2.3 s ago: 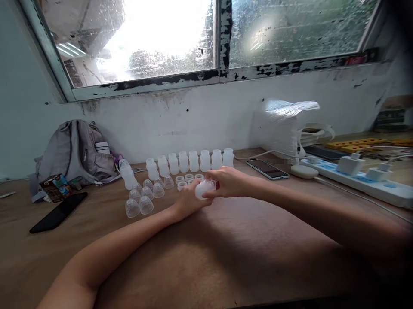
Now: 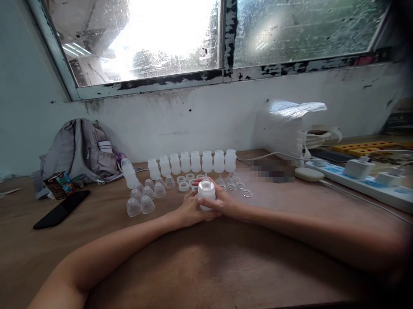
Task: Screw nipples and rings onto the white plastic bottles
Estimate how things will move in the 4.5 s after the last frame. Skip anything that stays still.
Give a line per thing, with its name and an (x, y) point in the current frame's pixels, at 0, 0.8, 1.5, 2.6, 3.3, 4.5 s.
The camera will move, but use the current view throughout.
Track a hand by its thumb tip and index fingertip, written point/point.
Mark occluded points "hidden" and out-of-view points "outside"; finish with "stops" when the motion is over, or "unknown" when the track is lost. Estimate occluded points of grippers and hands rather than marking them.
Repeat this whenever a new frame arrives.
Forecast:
white plastic bottle: (206, 202) (201, 195) (206, 202) (205, 223) (191, 215) hidden
white ring with nipple: (206, 187) (182, 187) (184, 202) (180, 224) (174, 199) hidden
clear dome cap: (147, 204) (147, 203) (170, 202) (170, 225) (166, 192) hidden
right hand: (199, 200)/(194, 187) (202, 206)/(197, 189) (206, 197)/(202, 199) (207, 217)/(200, 219) (193, 225)/(186, 205) (196, 218)/(190, 215)

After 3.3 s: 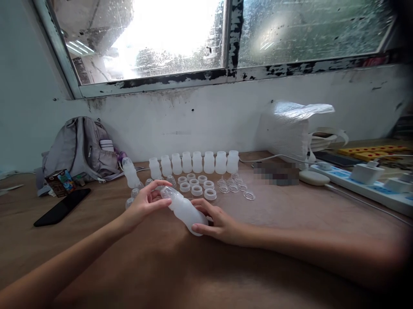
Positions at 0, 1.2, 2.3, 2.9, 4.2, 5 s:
white plastic bottle: (193, 218) hidden (143, 173) stops
white ring with nipple: (176, 201) hidden hidden (140, 162) stops
clear dome cap: (168, 194) hidden hidden (139, 157) stops
white screw ring: (210, 194) (210, 194) (210, 194) (210, 194) (186, 199) (191, 213)
clear silicone nipple: (248, 194) (248, 194) (248, 194) (247, 193) (192, 213) (191, 212)
right hand: (195, 228)/(188, 208) (198, 221)/(192, 218) (196, 221)/(190, 217) (240, 183)/(239, 181) (196, 217)/(190, 203) (202, 208)/(194, 200)

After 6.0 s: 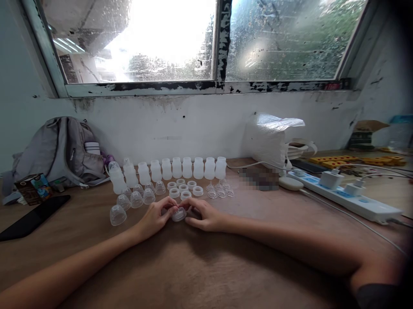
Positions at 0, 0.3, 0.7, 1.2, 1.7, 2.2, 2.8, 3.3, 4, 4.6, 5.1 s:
white plastic bottle: (144, 174) (144, 174) (144, 174) (144, 174) (144, 174) (144, 174) (144, 174) (145, 174) (179, 205) stops
white screw ring: (179, 215) (187, 201) (190, 198) (189, 200) (189, 200) (185, 195) (186, 195) (187, 196) (193, 185) (190, 183) (189, 190)
clear silicone nipple: (179, 212) (186, 199) (190, 198) (189, 202) (189, 205) (186, 197) (186, 188) (188, 189) (193, 180) (194, 178) (192, 185)
left hand: (178, 208)/(179, 210) (186, 195)/(187, 198) (185, 190)/(189, 190) (186, 202)/(192, 196) (189, 204)/(193, 198) (183, 193)/(184, 192) (179, 180)/(182, 183) (147, 166)/(145, 169) (180, 191)/(181, 190) (185, 205)/(182, 191) (184, 208)/(181, 196)
right hand: (188, 221)/(180, 210) (188, 205)/(189, 201) (189, 197)/(195, 197) (190, 199)/(196, 199) (191, 200)/(197, 199) (190, 192)/(192, 193) (195, 184)/(199, 196) (195, 186)/(200, 197) (198, 184)/(201, 189) (198, 177)/(199, 178) (197, 183)/(198, 183)

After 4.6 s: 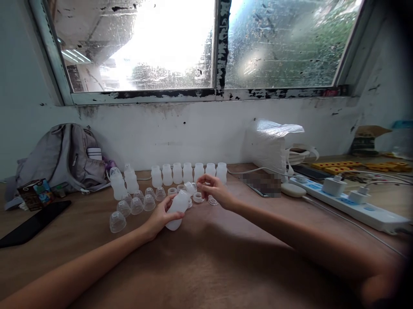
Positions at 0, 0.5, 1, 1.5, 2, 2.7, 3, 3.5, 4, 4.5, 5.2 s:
white plastic bottle: (177, 211) (177, 213) (176, 215) (177, 215) (182, 226) (170, 195) (166, 197) (193, 198) (203, 197) (211, 201) (199, 209)
white screw ring: (190, 190) (189, 197) (190, 201) (186, 197) (194, 201) (178, 178) (155, 179) (177, 192) (187, 191) (194, 199) (179, 209)
clear silicone nipple: (193, 185) (192, 192) (194, 195) (191, 191) (198, 194) (181, 173) (150, 171) (171, 191) (181, 190) (186, 199) (172, 211)
clear dome cap: (149, 203) (149, 203) (149, 203) (149, 203) (149, 203) (149, 203) (149, 203) (154, 199) (159, 194) (165, 206) (165, 214)
left hand: (184, 212)/(182, 198) (183, 215)/(181, 203) (184, 217)/(184, 206) (182, 211)/(185, 205) (186, 216)/(195, 222) (182, 199)/(179, 189) (167, 191)/(169, 190) (162, 202)/(162, 194) (161, 194)/(159, 189) (160, 207)/(162, 206) (157, 203)/(158, 229)
right hand: (198, 184)/(199, 185) (196, 190)/(197, 190) (196, 194)/(206, 198) (194, 198)/(189, 193) (190, 202)/(181, 199) (167, 176)/(169, 172) (174, 206)/(174, 194) (200, 197)/(196, 194) (211, 190)/(205, 197) (220, 189)/(215, 203) (208, 199)/(204, 208)

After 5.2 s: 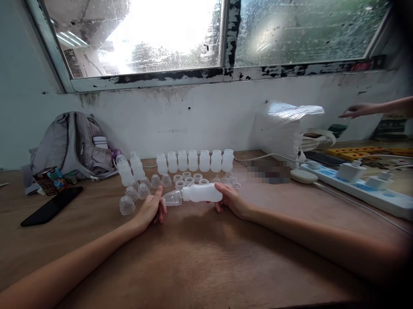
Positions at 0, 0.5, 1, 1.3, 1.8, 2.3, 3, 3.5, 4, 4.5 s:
white plastic bottle: (206, 193) (208, 193) (208, 195) (207, 195) (209, 202) (209, 207) (163, 165) (148, 160) (148, 169) (148, 169)
white screw ring: (186, 194) (188, 195) (187, 198) (186, 199) (187, 207) (186, 213) (160, 149) (145, 150) (147, 158) (146, 158)
clear silicone nipple: (179, 196) (180, 196) (179, 199) (179, 199) (178, 209) (178, 215) (159, 142) hidden hidden hidden
clear dome cap: (172, 198) (178, 196) (177, 199) (177, 200) (177, 209) (176, 215) (158, 141) (144, 145) (145, 153) (145, 153)
left hand: (163, 188)/(165, 213) (174, 198)/(171, 210) (175, 201)/(175, 194) (176, 207)/(173, 196) (178, 218)/(172, 208) (177, 224)/(173, 214) (161, 147)/(162, 135) (146, 148)/(147, 142) (148, 154)/(148, 148) (149, 156)/(148, 147)
right hand: (215, 184)/(210, 193) (216, 182)/(211, 194) (215, 182)/(211, 195) (215, 182)/(210, 196) (216, 188)/(214, 206) (216, 193)/(215, 204) (184, 190)/(181, 188) (184, 195)/(183, 195) stops

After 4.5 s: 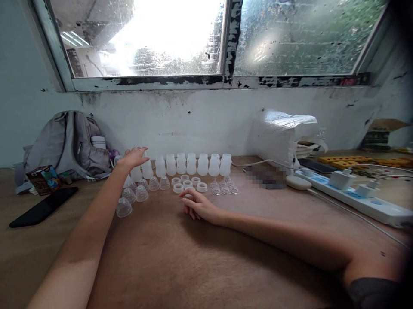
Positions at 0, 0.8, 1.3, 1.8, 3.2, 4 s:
white screw ring: hidden (191, 193) (189, 189) (205, 197) (204, 169) (202, 172)
clear silicone nipple: (216, 189) (217, 189) (206, 194) (206, 201) (204, 169) (202, 172)
left hand: (149, 158)/(148, 149) (188, 195)/(190, 189) (188, 193)/(187, 192) (204, 201)/(204, 197) (206, 162)/(206, 165) (204, 177)/(203, 171)
right hand: (183, 199)/(181, 198) (220, 183)/(219, 181) (210, 187)/(210, 188) (218, 184)/(216, 184) (205, 166)/(212, 172) (202, 172)/(204, 166)

